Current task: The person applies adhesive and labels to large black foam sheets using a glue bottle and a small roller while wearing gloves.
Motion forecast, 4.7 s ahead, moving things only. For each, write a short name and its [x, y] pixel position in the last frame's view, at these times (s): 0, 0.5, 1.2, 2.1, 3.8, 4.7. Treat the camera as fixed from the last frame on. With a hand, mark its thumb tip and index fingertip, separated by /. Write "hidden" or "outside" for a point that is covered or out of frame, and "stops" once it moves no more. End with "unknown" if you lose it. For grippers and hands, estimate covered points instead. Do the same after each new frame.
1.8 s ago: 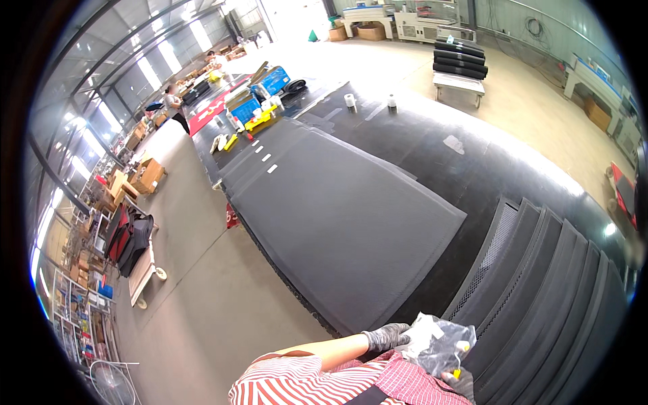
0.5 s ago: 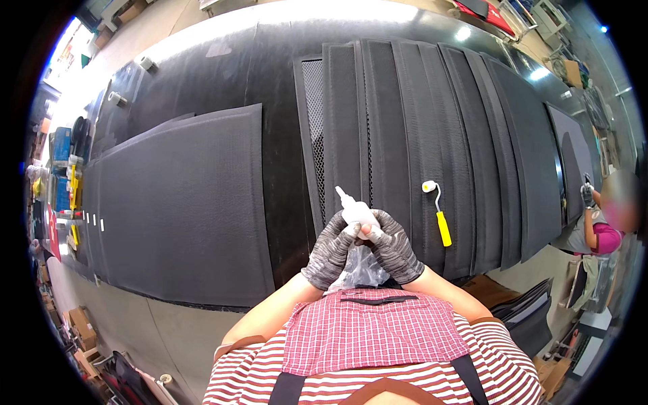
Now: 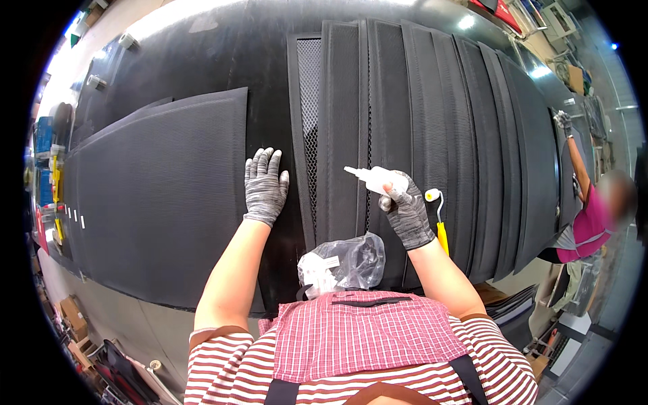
white glue bottle: [383, 180] [371, 163] [368, 159] [371, 167] [380, 227] [382, 228]
right hand: [386, 183]/[387, 174] [367, 163]/[375, 155] [358, 163]/[369, 152] [364, 167]/[374, 157] [391, 217]/[379, 215] [395, 220]/[379, 217]

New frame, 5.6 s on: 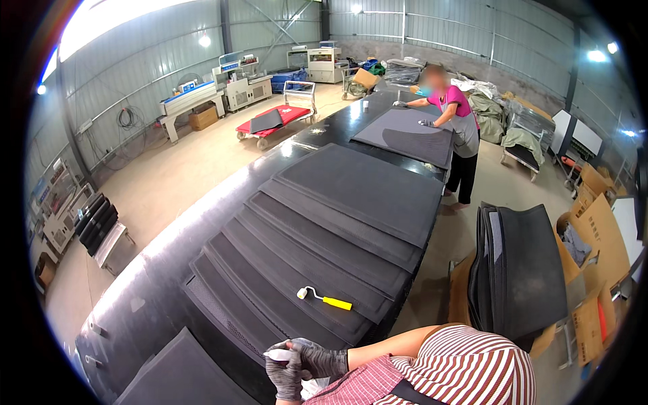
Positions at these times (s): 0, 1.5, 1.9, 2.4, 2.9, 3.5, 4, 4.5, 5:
white glue bottle: [279, 355] [255, 320] [250, 340] [280, 333] [304, 317] [324, 310] [325, 326] [356, 325] [417, 291]
clear plastic bag of labels: [315, 387] [314, 374] [303, 375] [306, 366] stops
left hand: [296, 353]/[283, 344] [267, 317]/[257, 315] [261, 340]/[253, 334] [212, 340]/[210, 330] [294, 369]/[293, 353] [235, 359]/[238, 346] [262, 375]/[255, 368] [277, 348]/[270, 338] [364, 286]/[352, 284]
right hand: [285, 345]/[283, 358] [299, 367]/[295, 363] [293, 362]/[290, 359] [293, 336]/[285, 336] [318, 320]/[310, 321] [333, 308]/[323, 308] [331, 322]/[324, 327] [364, 328]/[354, 328] [423, 295]/[412, 294]

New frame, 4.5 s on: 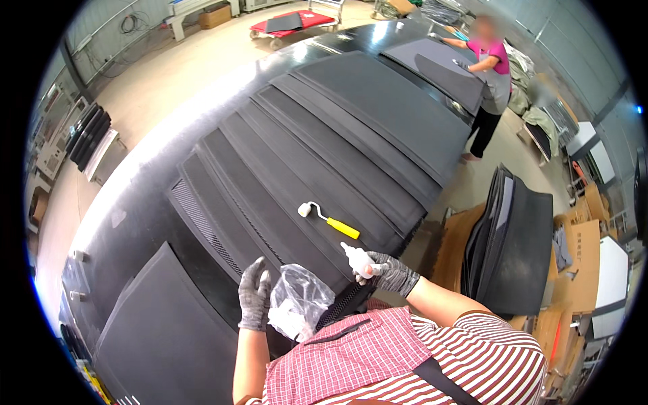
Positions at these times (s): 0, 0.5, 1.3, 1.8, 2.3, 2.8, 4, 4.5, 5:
white glue bottle: [359, 261] [428, 237] [483, 200] [472, 209] [472, 214] [461, 201] [436, 193] [424, 214] [332, 250]
large black foam sheet: [332, 162] [332, 162] [355, 131] [336, 148] stops
left hand: [266, 274]/[260, 261] [377, 216]/[360, 209] [413, 153]/[391, 151] [375, 190]/[358, 170] [385, 170]/[366, 159] [363, 142]/[361, 139] [370, 186]/[368, 176] [308, 271]/[291, 256] [305, 299]/[295, 285]
right hand: [369, 268]/[355, 264] [435, 243]/[421, 238] [488, 207]/[480, 201] [477, 214]/[468, 208] [477, 220]/[468, 213] [465, 207]/[458, 198] [447, 199]/[434, 194] [437, 212]/[424, 203] [343, 243]/[329, 243]

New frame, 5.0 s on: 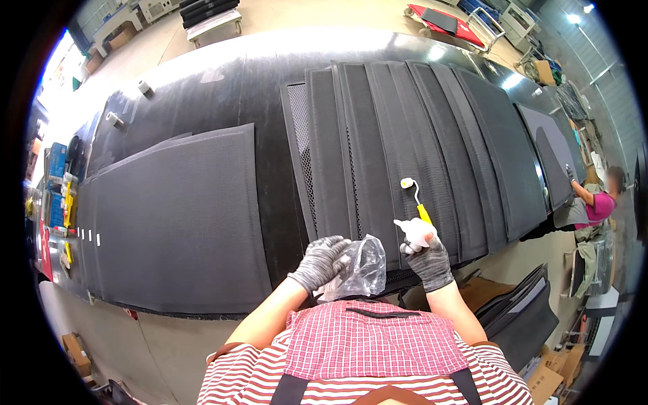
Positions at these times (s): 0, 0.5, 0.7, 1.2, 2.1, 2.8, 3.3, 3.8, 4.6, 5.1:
white glue bottle: [416, 232] [389, 195] [380, 185] [359, 179] [353, 181] [349, 182] [350, 186] [348, 178] stops
left hand: [347, 259]/[346, 241] [303, 185]/[299, 167] [291, 170]/[284, 153] stops
right hand: [433, 232]/[415, 225] [399, 194]/[384, 189] [383, 182]/[376, 181] [353, 181]/[361, 171] [348, 189]/[343, 179] [341, 185]/[348, 176] [342, 191]/[347, 181] [341, 182]/[347, 172] [345, 178]/[351, 167] [347, 179]/[352, 170]

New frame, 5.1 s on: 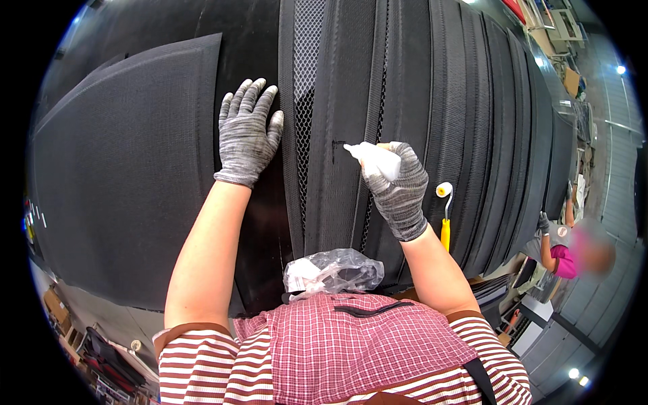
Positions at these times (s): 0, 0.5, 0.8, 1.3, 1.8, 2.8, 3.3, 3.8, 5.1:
white glue bottle: [376, 159] [374, 168] [375, 158] [371, 177] [373, 181] [366, 178] [370, 169] [367, 172] [409, 233]
right hand: [365, 160]/[377, 149] [363, 170]/[377, 158] [365, 159]/[379, 147] [359, 181]/[363, 170] [361, 185]/[372, 170] [355, 179]/[366, 166] [358, 171]/[371, 159] [354, 176]/[364, 163] [415, 243]/[400, 221]

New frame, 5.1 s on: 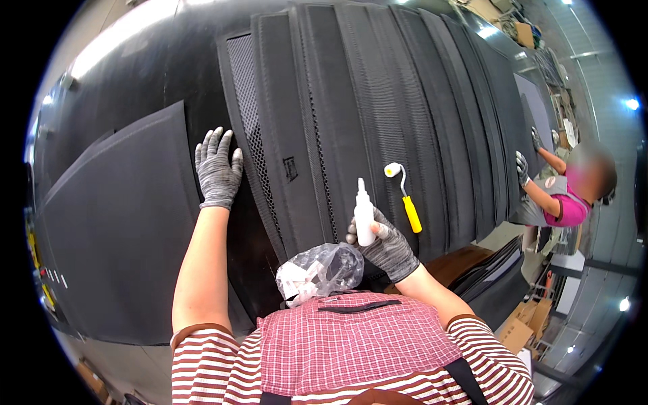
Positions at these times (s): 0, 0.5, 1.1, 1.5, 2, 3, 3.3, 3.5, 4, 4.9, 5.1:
white glue bottle: [363, 216] [379, 232] stops
small roller with yellow handle: [406, 197] [406, 197] [406, 197] [406, 197] [406, 197] [406, 197] [406, 197] [406, 197] [406, 197] [315, 193] [308, 168]
small white label: hidden hidden hidden [341, 254] [318, 217] [294, 173] stops
left hand: [234, 153]/[225, 135] [306, 265]/[300, 249] [289, 254]/[287, 251] [287, 252]/[287, 248] [319, 228]/[318, 227] [291, 207]/[292, 191] [293, 204]/[293, 183] [294, 203]/[293, 180] [292, 190]/[290, 165] [282, 218]/[284, 202] [283, 218]/[285, 203]
right hand: [376, 224]/[361, 210] [375, 232]/[380, 227] [318, 257]/[317, 248] [337, 256]/[342, 252] [330, 215]/[328, 214] [297, 165]/[301, 163] [297, 163]/[299, 163] [296, 163]/[298, 157] [411, 183]/[412, 176] [327, 215]/[320, 188] [318, 188]/[313, 161]

